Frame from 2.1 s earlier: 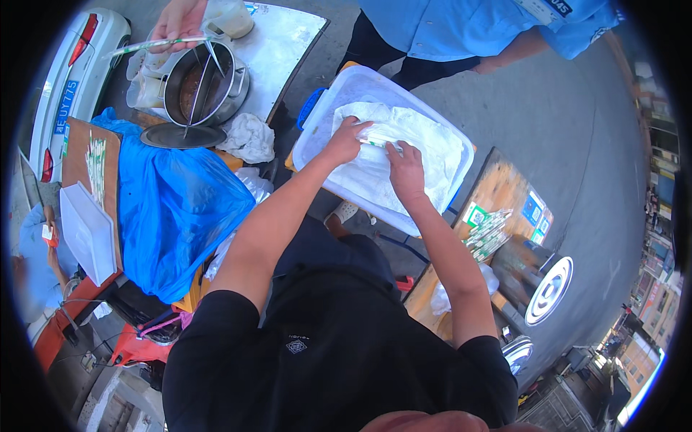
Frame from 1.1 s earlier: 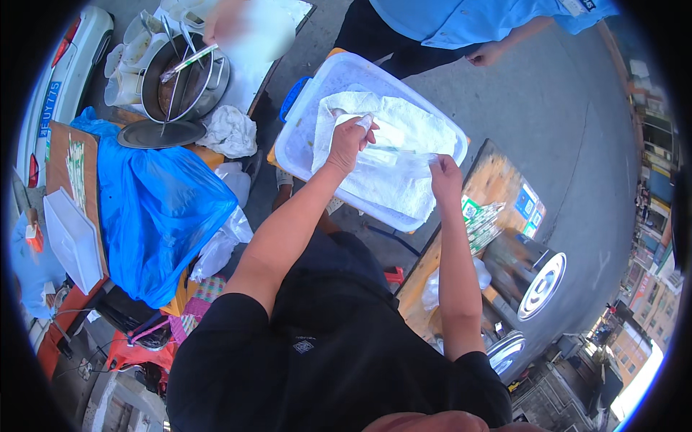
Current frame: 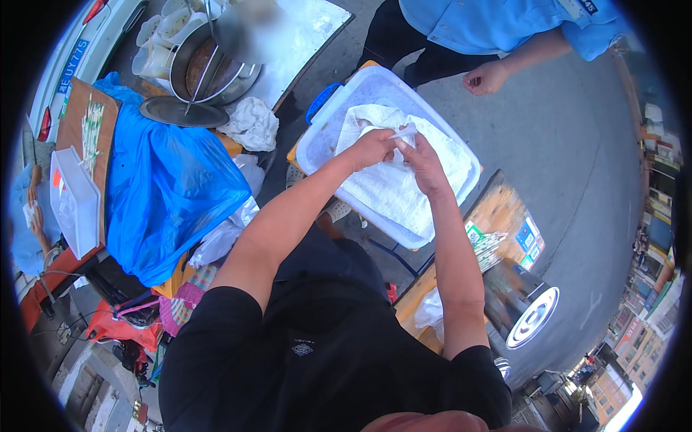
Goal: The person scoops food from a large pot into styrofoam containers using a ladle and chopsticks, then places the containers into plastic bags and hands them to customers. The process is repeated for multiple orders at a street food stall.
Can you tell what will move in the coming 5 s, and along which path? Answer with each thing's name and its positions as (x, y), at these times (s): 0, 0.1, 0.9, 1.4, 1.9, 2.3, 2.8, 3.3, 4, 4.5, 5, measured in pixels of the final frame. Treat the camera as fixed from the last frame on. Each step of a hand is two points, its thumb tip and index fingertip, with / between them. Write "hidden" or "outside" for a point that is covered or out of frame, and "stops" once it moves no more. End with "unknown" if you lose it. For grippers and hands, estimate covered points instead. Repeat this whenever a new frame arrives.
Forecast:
clear plastic bag: (400, 149) (399, 151) (390, 153) (387, 156) (390, 157) (388, 154) (387, 156) (397, 160) (392, 157) (388, 156) (385, 154)
left hand: (398, 144)/(401, 147) (404, 146)/(407, 151) (390, 128)/(400, 134) (393, 140)/(402, 139) (392, 137)/(396, 139) (386, 135)/(391, 138) (390, 134)/(390, 138) (392, 139)/(394, 139) (398, 146)/(397, 140) (393, 138)/(406, 133) (379, 125)/(385, 126)
right hand: (404, 138)/(401, 133) (394, 140)/(392, 142) (413, 156)/(403, 148) (406, 153)/(401, 142) (406, 155)/(401, 146) (407, 168)/(411, 159) (400, 154)/(394, 141) (429, 146)/(422, 139) (407, 140)/(400, 139) (404, 152)/(397, 146) (396, 170)/(399, 159)

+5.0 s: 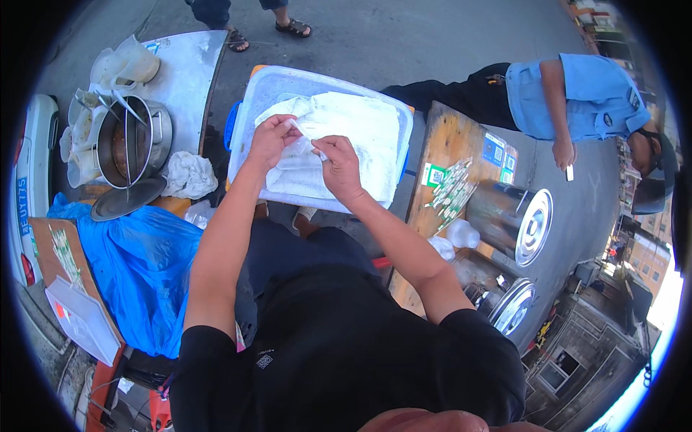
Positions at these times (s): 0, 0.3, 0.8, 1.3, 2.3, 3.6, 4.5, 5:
white styrofoam container: (304, 158) (304, 158) (304, 158) (304, 158) hidden (448, 154) hidden hidden
clear plastic bag: (304, 146) (308, 149) (309, 146) (325, 143) (305, 124) (449, 153) hidden hidden
blue plastic cover sheet: (138, 270) (138, 270) (138, 270) (138, 270) (138, 270) (138, 270) (127, 346) (113, 325)
left hand: (289, 121)/(295, 118) (272, 121)/(277, 120) (276, 123)/(277, 122) (323, 135)/(321, 132) (313, 127)/(320, 122) (267, 228)/(266, 222) (159, 354)/(156, 357) (131, 333)/(119, 340)
right hand: (319, 156)/(315, 145) (340, 163)/(339, 165) (352, 162)/(347, 162) (326, 147)/(331, 125) (302, 140)/(309, 129) (466, 149)/(463, 151) (164, 226)/(171, 229) (125, 226)/(118, 223)

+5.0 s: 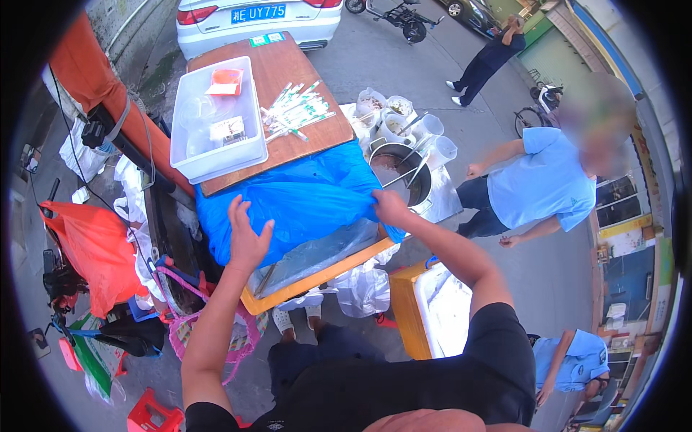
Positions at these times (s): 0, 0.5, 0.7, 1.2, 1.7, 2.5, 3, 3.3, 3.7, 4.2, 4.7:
blue plastic cover sheet: (297, 203) (246, 183) (258, 188) (270, 178) (260, 196) stops
pair of long wooden chopsticks: (265, 281) (265, 281) (265, 281) (268, 231) (282, 252) hidden hidden (294, 242) (300, 234) (298, 232) (323, 222)
white styrofoam container: hidden hidden hidden hidden hidden hidden (87, 239) (49, 287) (177, 354) (215, 338) (237, 243)
left hand: (268, 223)/(251, 202) (199, 192)/(200, 180) (207, 201)/(197, 174) (231, 201)/(234, 191) (90, 278)/(88, 280) (93, 237)/(90, 239) (96, 247)/(95, 251) (50, 306)/(49, 305) (180, 381)/(164, 361) (205, 350)/(207, 341) (224, 249)/(228, 240)
right hand: (372, 206)/(368, 196) (316, 173)/(307, 155) (285, 265)/(273, 261) (268, 234)/(269, 234) (287, 254)/(285, 255) (312, 276)/(313, 274) (340, 229)/(343, 228) (291, 239)/(293, 240) (294, 231)/(294, 229) (293, 227)/(292, 229) (330, 209)/(329, 213)

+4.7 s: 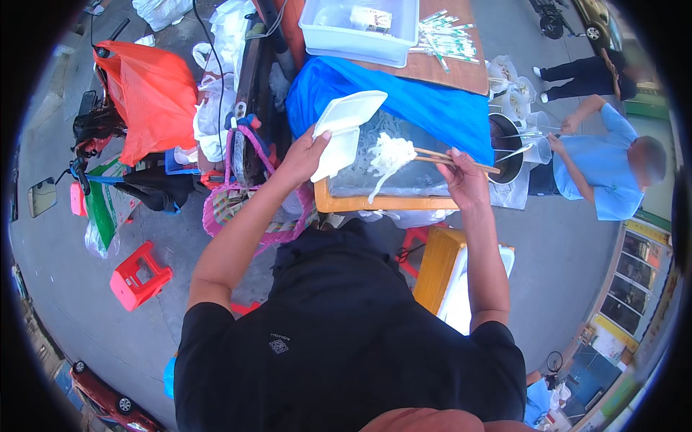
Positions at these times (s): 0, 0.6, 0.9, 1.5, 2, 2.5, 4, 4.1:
pair of long wooden chopsticks: (449, 160) (443, 150) (427, 149) (411, 143) (443, 157) (449, 151) (396, 146) (397, 147)
white styrofoam container: (343, 132) (354, 125) (341, 124) (330, 128) (339, 132) (367, 136) (327, 142) (326, 142)
left hand: (329, 133)/(331, 125) (327, 118)/(353, 124) (307, 122)/(333, 127) (292, 132)/(319, 130) (303, 128)/(336, 129) (324, 115)/(367, 127) (276, 155)/(313, 141) (276, 153)/(313, 140)
right hand: (456, 150)/(453, 153) (441, 146)/(436, 145) (432, 143)/(430, 143) (427, 135)/(423, 133) (472, 155)/(465, 154) (451, 146)/(444, 149) (417, 133)/(413, 130) (420, 138)/(416, 134)

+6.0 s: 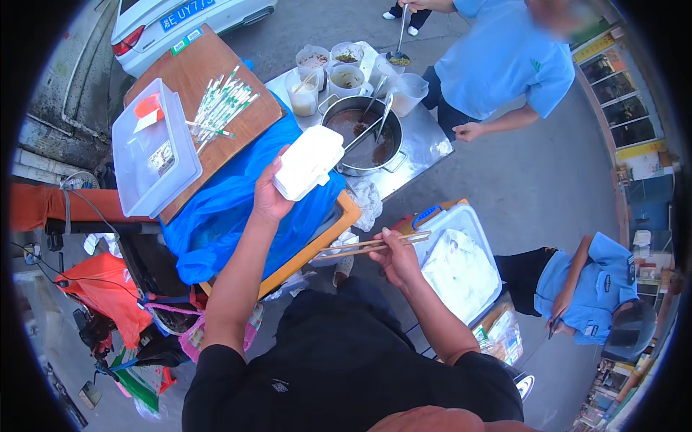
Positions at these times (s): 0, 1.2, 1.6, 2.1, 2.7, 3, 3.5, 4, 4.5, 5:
blue plastic cover sheet: (232, 211) (232, 211) (232, 211) (249, 209) (263, 240) (263, 224) (252, 211) stops
pair of long wooden chopsticks: (375, 245) (401, 241) (372, 244) (237, 278) hidden hidden hidden hidden hidden hidden
white styrofoam container: (309, 162) (404, 133) (432, 110) stops
clear plastic bag: hidden hidden hidden hidden hidden hidden (325, 288) (371, 288) (396, 279) (406, 222)
left hand: (280, 160)/(295, 146) (401, 124)/(396, 111) (373, 161)/(370, 133) (185, 231)/(186, 221) (264, 341)/(269, 329) (273, 339)/(272, 326) (330, 315)/(335, 301) (365, 284)/(364, 279) (397, 267)/(395, 262) (395, 196)/(395, 193)
right hand: (388, 229)/(379, 236) (417, 228)/(410, 233) (387, 230)/(381, 235) (246, 289)/(241, 287) (293, 300)/(289, 296) (285, 278)/(285, 276) (331, 287)/(342, 286) (390, 280)/(393, 275) (406, 273)/(416, 273) (421, 234)/(423, 239)

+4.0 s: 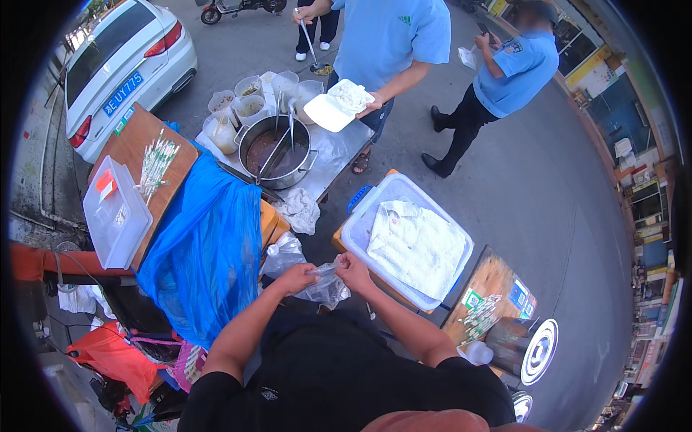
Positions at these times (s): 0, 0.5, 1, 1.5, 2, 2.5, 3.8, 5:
clear plastic bag: (323, 283) (338, 265) (329, 209) (324, 202) (318, 198) (315, 223) (309, 204) (306, 208)
long metal ladle: (292, 131) (292, 131) (292, 131) (292, 131) (292, 131) (292, 131) (293, 138) (328, 182)
left hand: (317, 280)/(317, 277) (336, 253)/(334, 250) (306, 188)/(309, 186) (324, 183)/(326, 182) (291, 201)/(291, 203) (299, 209)/(301, 209) (299, 201)/(301, 197) (289, 200)/(296, 188)
right hand: (337, 269)/(339, 263) (343, 255)/(357, 253) (351, 215)/(355, 219) (329, 194)/(332, 181) (339, 188)/(335, 181) (282, 155)/(284, 153) (297, 132)/(295, 136) (339, 179)/(335, 182)

